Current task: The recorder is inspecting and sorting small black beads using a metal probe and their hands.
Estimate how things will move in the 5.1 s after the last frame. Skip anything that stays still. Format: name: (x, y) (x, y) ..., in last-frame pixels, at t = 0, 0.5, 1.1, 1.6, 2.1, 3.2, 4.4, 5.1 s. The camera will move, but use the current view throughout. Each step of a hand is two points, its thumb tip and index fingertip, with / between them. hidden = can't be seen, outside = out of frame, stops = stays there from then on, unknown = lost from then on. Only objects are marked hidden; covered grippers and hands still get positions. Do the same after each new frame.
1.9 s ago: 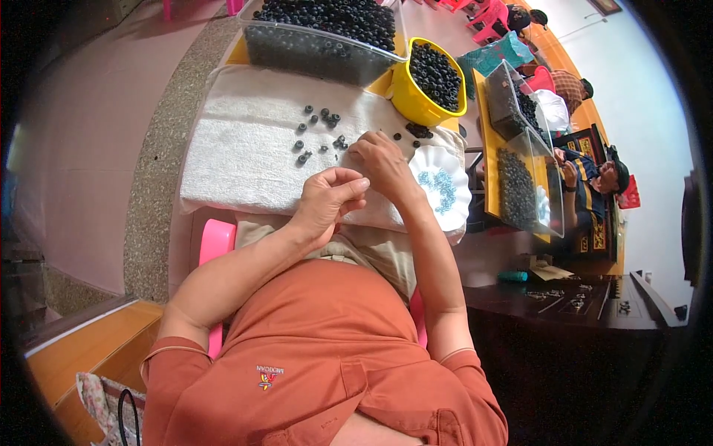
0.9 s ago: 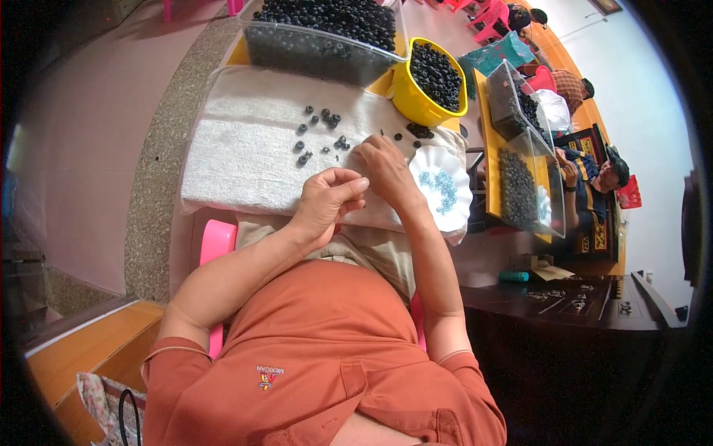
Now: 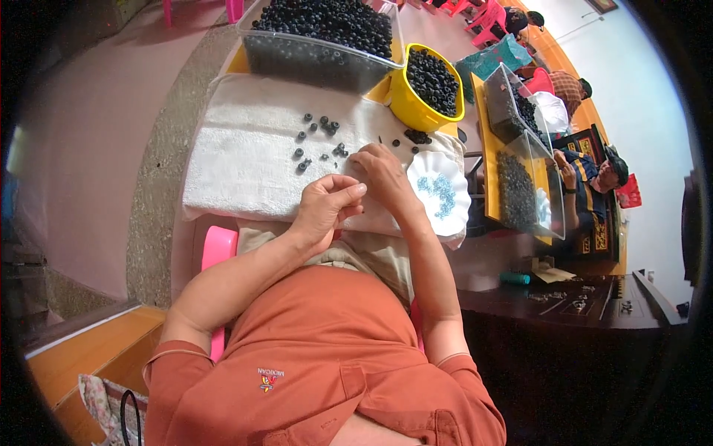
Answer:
right hand: (363, 167)/(356, 162) (365, 176)/(360, 166) (355, 199)/(363, 169) (360, 180)/(361, 166) (364, 175)/(360, 165) (381, 181)/(374, 176) (372, 189)/(366, 187) (361, 197)/(367, 179)

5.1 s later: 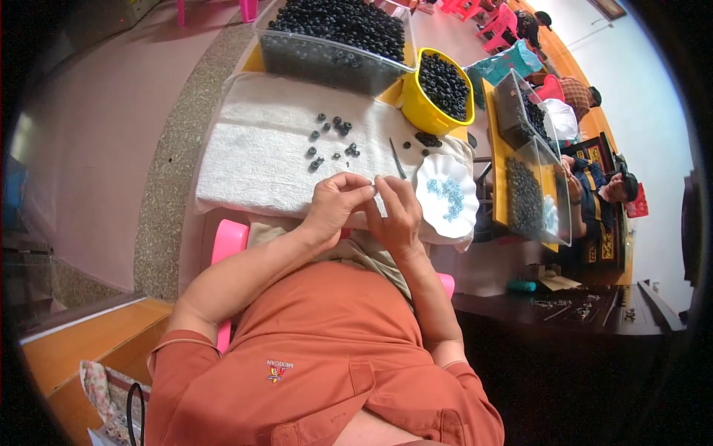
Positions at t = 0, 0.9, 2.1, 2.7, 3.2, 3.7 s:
small black bead: (348, 126) (348, 126) (349, 124) (369, 167) hidden hidden
left hand: (371, 188)/(370, 186) (372, 188)/(370, 184) (370, 189)/(368, 184) (359, 175)/(363, 173) (365, 178)/(366, 179) (366, 179)/(366, 180)
right hand: (372, 195)/(378, 178) (405, 187)/(406, 176) (355, 126)/(351, 118) (366, 177)/(373, 166) (371, 190)/(374, 183) (375, 190)/(377, 185)

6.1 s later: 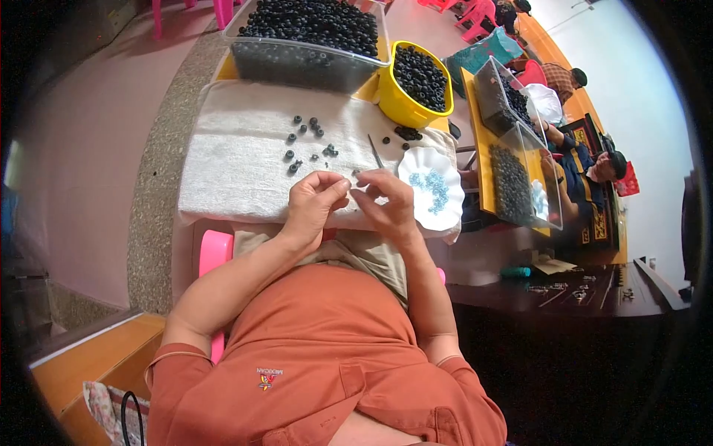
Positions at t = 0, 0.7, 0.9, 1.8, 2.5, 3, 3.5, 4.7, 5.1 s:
right hand: (357, 194)/(360, 177) (419, 188)/(420, 180) (417, 190)/(417, 182) (416, 188)/(414, 184) (417, 192)/(413, 191) (417, 194)/(413, 193) (418, 193)/(418, 194) (421, 189)/(423, 190) (423, 192)/(421, 189)

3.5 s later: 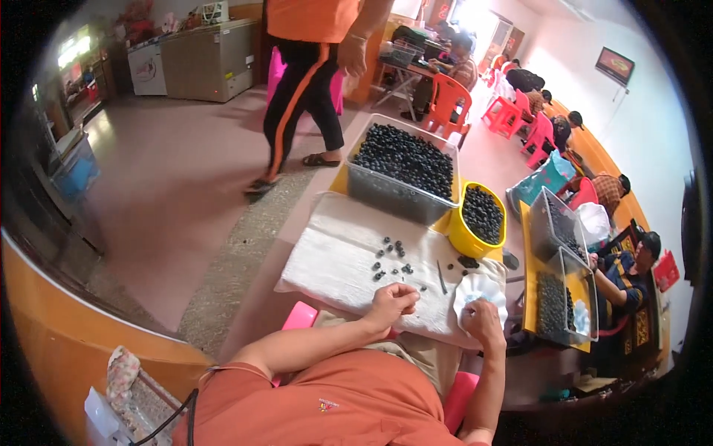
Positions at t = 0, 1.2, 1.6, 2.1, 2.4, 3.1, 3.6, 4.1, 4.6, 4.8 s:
left hand: (417, 295)/(415, 293) (416, 295)/(414, 294) (413, 296)/(412, 294) (413, 299)/(416, 295) (418, 299)/(420, 298) (475, 307)/(472, 311) (483, 309)/(478, 312) stops
right hand: (469, 311)/(468, 311) (471, 308)/(474, 308) (472, 309)/(472, 307) (475, 310)/(473, 305) (472, 306)/(475, 299) (478, 311)/(479, 305) (484, 310)/(481, 304) (483, 309)/(482, 303) (483, 308)/(476, 303) (482, 308)/(474, 304)

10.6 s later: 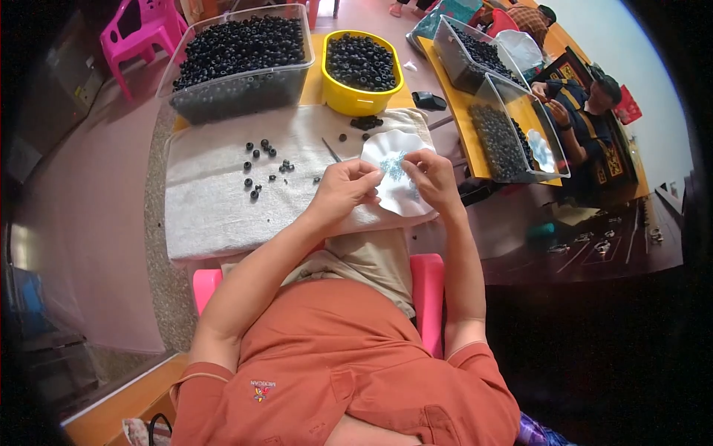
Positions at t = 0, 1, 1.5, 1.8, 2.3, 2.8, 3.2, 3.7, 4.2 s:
left hand: (380, 173)/(381, 176) (357, 191)/(359, 194) (352, 193)/(353, 195) (350, 193)/(353, 196) (348, 192)/(350, 195) (348, 193)/(350, 197) (350, 195)/(352, 199) (384, 192)/(386, 194) (408, 186)/(409, 194)
right hand: (405, 163)/(406, 162) (398, 182)/(398, 174) (428, 198)/(430, 187) (417, 193)/(418, 187) (414, 187)/(412, 186) (417, 189)/(414, 185) (415, 190)/(417, 184) (411, 194)/(412, 189) (410, 194)/(410, 190)

